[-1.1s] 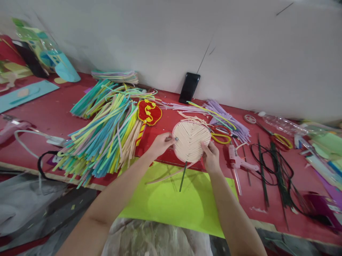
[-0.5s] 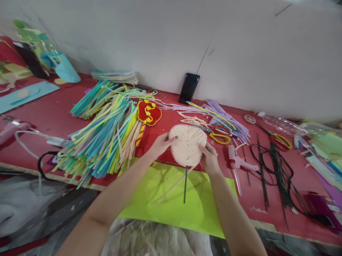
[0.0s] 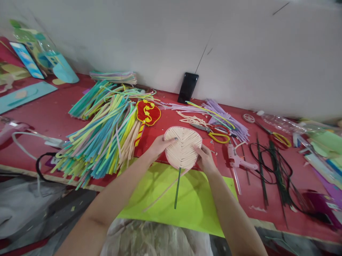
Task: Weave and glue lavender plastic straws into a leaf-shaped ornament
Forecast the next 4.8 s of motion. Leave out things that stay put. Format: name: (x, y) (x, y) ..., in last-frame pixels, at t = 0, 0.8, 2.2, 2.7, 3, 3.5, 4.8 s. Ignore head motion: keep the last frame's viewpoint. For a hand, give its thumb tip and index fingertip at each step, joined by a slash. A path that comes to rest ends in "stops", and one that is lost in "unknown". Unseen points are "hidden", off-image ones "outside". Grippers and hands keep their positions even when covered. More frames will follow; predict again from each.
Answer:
peach woven leaf ornament with dark green stem: (182, 148) (183, 155) stops
left hand: (179, 140)/(178, 138) (182, 148)/(181, 144) (180, 149)/(180, 139) (180, 148)/(180, 140) stops

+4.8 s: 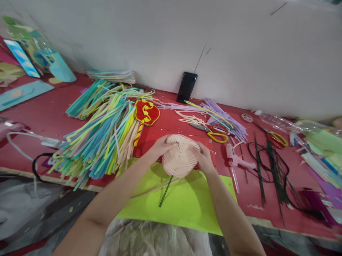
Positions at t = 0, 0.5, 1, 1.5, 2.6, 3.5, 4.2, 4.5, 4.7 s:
right hand: (190, 147)/(190, 150) (191, 146)/(191, 148) (190, 146)/(191, 148) (190, 146)/(191, 148) (178, 143)/(179, 137) (180, 143)/(183, 139) stops

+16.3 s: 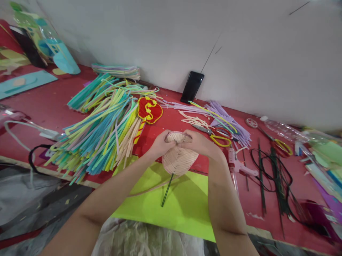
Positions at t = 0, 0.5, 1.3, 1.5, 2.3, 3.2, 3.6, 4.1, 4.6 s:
peach woven leaf ornament with dark green stem: (179, 153) (180, 153) (180, 153) (180, 154) (185, 139) (186, 144) (185, 144) (184, 144) (181, 145)
left hand: (174, 144)/(175, 137) (177, 145)/(176, 137) (177, 144)/(177, 137) (178, 143)/(174, 139) (173, 133)/(171, 132) (175, 138)/(173, 135) stops
right hand: (179, 145)/(182, 141) (180, 145)/(185, 142) (180, 145)/(184, 141) (179, 146)/(182, 140) (191, 127)/(191, 126) (192, 132)/(192, 132) (191, 133)/(191, 131) (191, 133)/(191, 132) (189, 133)/(193, 135)

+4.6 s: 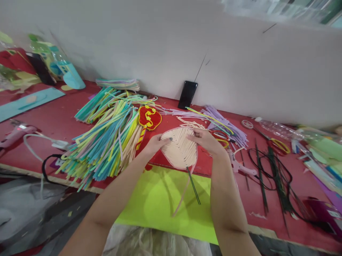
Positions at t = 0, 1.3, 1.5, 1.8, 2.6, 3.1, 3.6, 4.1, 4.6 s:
peach woven leaf ornament with dark green stem: (180, 148) (178, 149) (179, 151) (179, 153) stops
left hand: (173, 140)/(171, 138) (175, 144)/(174, 138) stops
right hand: (186, 136)/(191, 138) (189, 147)/(189, 147) (190, 148)/(189, 147) (187, 148)/(187, 145) stops

